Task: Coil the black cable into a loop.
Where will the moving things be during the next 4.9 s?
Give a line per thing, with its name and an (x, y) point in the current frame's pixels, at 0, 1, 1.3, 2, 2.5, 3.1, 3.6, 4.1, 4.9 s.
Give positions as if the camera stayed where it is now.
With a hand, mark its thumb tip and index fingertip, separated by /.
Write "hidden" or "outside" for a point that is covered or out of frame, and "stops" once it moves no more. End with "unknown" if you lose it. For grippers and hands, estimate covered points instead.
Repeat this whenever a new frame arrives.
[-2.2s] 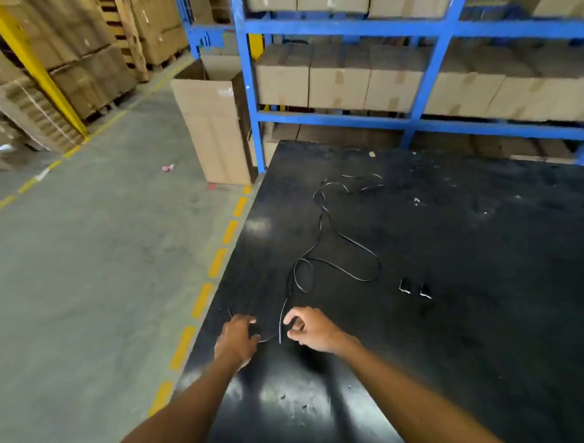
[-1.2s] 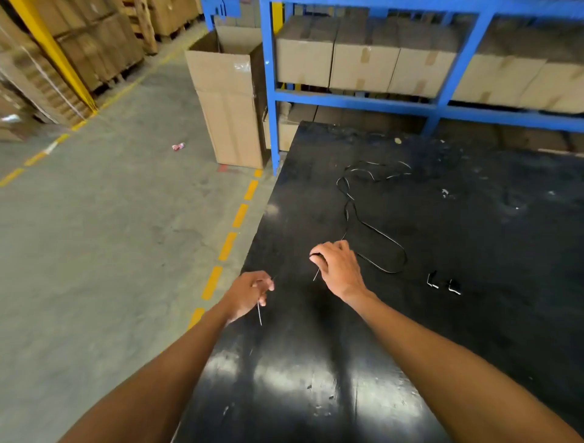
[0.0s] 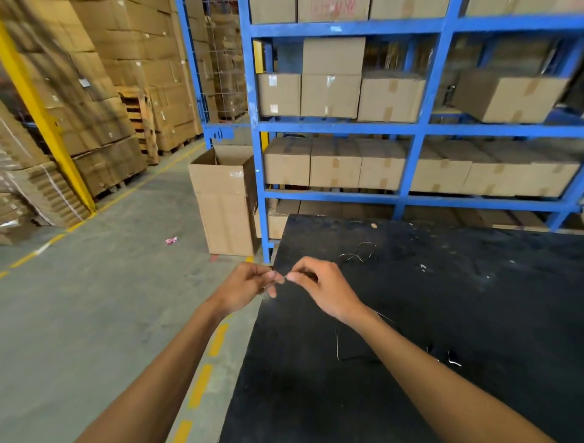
black cable: (339, 329) (335, 291) (308, 331) (312, 308) (239, 247) (253, 224) (232, 203) (256, 225) (260, 214)
left hand: (272, 272)/(283, 284) (250, 212)/(268, 214) (260, 235)/(267, 245) (251, 217)/(262, 208) (237, 199)/(248, 192) (242, 224)/(254, 232) (233, 204)/(246, 209) (249, 218)/(259, 225) (257, 211)/(269, 229)
right hand: (289, 273)/(290, 276) (254, 289)/(245, 304) (272, 259)/(275, 271) (279, 241)/(282, 264) (241, 272)/(248, 298) (283, 215)/(281, 230) (262, 255)/(268, 273) (282, 199)/(281, 213) (275, 200)/(272, 210)

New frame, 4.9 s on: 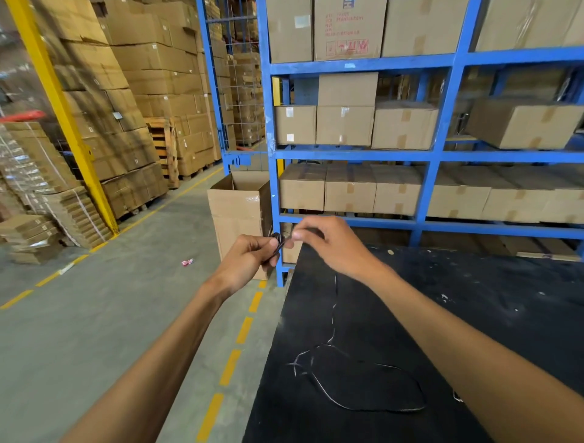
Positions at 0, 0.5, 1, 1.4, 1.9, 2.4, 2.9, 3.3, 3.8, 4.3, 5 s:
black cable: (277, 242) (255, 211) (255, 240) (248, 205) (268, 235) (254, 203) (277, 219) (274, 237) (253, 188) (284, 237) (267, 195)
left hand: (276, 240)/(288, 259) (249, 198)/(273, 201) (254, 240)/(267, 249) (238, 190)/(262, 187) (268, 235)/(276, 257) (242, 190)/(252, 192) (277, 217)/(288, 226) (272, 218)/(275, 240) (248, 173)/(273, 171) (283, 227)/(295, 247) (281, 201)/(276, 217)
right hand: (295, 231)/(291, 241) (274, 259)/(265, 272) (291, 220)/(289, 238) (273, 255)/(271, 277) (281, 228)/(281, 250) (276, 250)/(272, 271) (275, 251)/(275, 271) (299, 203)/(296, 210) (273, 273)/(264, 293) (319, 202)/(315, 216) (286, 257)/(291, 281)

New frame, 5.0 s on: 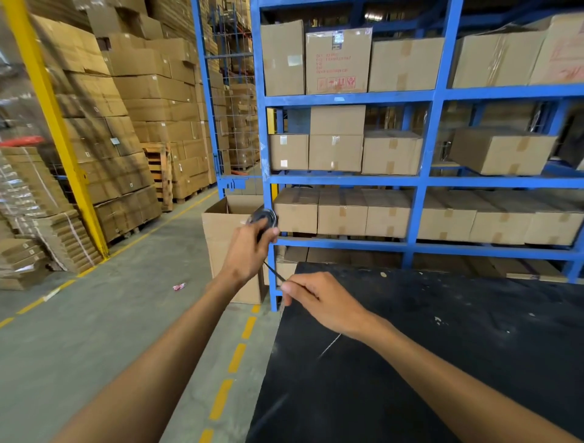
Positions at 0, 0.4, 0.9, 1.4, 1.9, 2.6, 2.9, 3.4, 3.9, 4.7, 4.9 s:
black cable: (263, 222) (281, 269) (271, 224) (303, 256) (303, 225) (307, 262) (312, 244) (278, 222) (272, 223) (290, 227) (292, 228)
left hand: (276, 227)/(272, 242) (278, 250)/(279, 269) (269, 207)/(287, 206) (299, 245)/(317, 262) (289, 206)/(318, 213) (306, 247)/(324, 269) (300, 220)/(314, 240) (261, 209)/(266, 216) (253, 201)/(267, 212) (270, 204)/(291, 212) (277, 207)/(298, 210)
right hand: (281, 281)/(286, 304) (320, 228)/(319, 242) (292, 296)/(290, 314) (325, 227)/(323, 238) (313, 278)/(308, 297) (322, 232)/(323, 246) (333, 227)/(328, 245) (292, 267)/(293, 275) (306, 258)/(312, 268) (302, 264)/(306, 266) (304, 256)/(311, 262)

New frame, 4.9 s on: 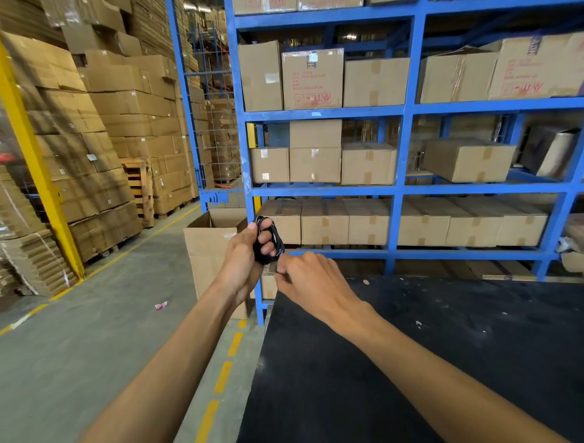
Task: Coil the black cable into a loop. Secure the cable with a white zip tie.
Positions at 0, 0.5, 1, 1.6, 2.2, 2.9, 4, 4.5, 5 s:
black cable: (267, 241) (268, 236) (294, 258) (295, 265) (300, 256) (316, 249) (369, 284) (414, 317) (423, 355)
left hand: (253, 222)/(273, 224) (264, 217)/(283, 220) (294, 237)/(312, 241) (301, 240)/(319, 256) (285, 222)/(292, 235) (299, 228)/(311, 226) (360, 265)/(362, 267) (401, 301)/(404, 304) (410, 340)/(415, 342)
right hand: (280, 268)/(287, 274) (274, 252)/(281, 249) (288, 256)/(296, 254) (296, 256)/(295, 252) (289, 233)/(290, 238) (311, 226)/(315, 235) (370, 260)/(383, 263) (437, 305)/(440, 301) (463, 415)/(448, 407)

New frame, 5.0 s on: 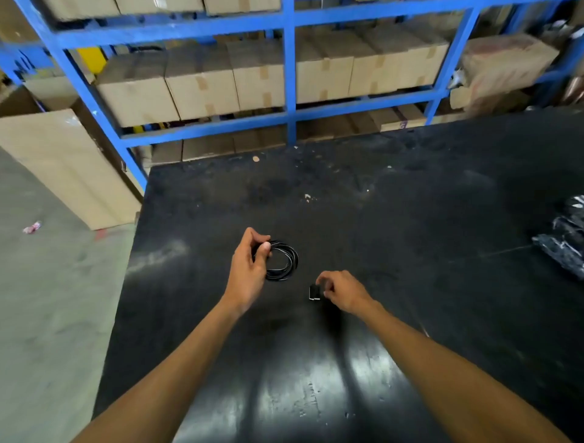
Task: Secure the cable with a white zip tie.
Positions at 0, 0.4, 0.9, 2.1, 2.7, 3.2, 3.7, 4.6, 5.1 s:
black cable: (277, 260) (277, 268) (274, 275) (250, 275) (237, 258) (227, 248) (231, 239) (226, 226) (226, 223)
black and white tie strap: (314, 292) (313, 295) (298, 311) (285, 281) (267, 236) (244, 230) (235, 221) (239, 193) (235, 190)
left hand: (265, 245)/(267, 249) (266, 252)/(267, 256) (265, 261)/(266, 262) (240, 261)/(242, 262) (224, 240)/(224, 244) (210, 218)/(212, 222) (217, 208)/(217, 212) (210, 201)/(209, 200) (207, 196)/(208, 189)
right hand: (329, 291)/(318, 285) (320, 287)/(309, 287) (303, 309)/(296, 305) (287, 289)/(286, 276) (269, 236)/(268, 235) (254, 218)/(254, 225) (239, 202)/(241, 217) (229, 184)/(228, 187) (221, 181)/(218, 179)

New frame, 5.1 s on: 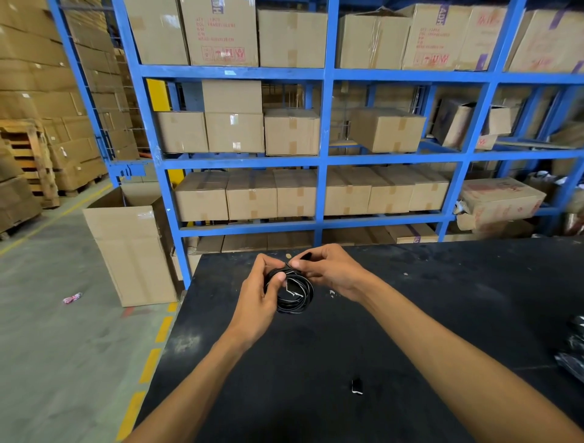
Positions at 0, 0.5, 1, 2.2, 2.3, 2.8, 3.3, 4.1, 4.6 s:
black cable: (292, 290) (292, 286) (291, 282) (294, 285) (294, 285) (302, 284) (314, 288) (324, 292) (348, 316)
black and white tie strap: (297, 270) (299, 263) (298, 257) (293, 267) (293, 266) (303, 264) (317, 272) (322, 273) (330, 315)
left hand: (282, 272)/(284, 268) (279, 268)/(289, 260) (277, 265)/(287, 258) (283, 263)/(293, 260) (282, 265)/(294, 262) (289, 262)/(301, 261) (303, 267)/(311, 265) (309, 278)/(314, 269) (331, 325)/(331, 306)
right hand: (291, 264)/(287, 263) (296, 256)/(294, 258) (297, 249)/(305, 240) (294, 262)/(296, 259) (295, 261)/(298, 261) (308, 256)/(303, 251) (320, 267)/(322, 250) (338, 292)/(342, 279) (351, 300)/(353, 292)

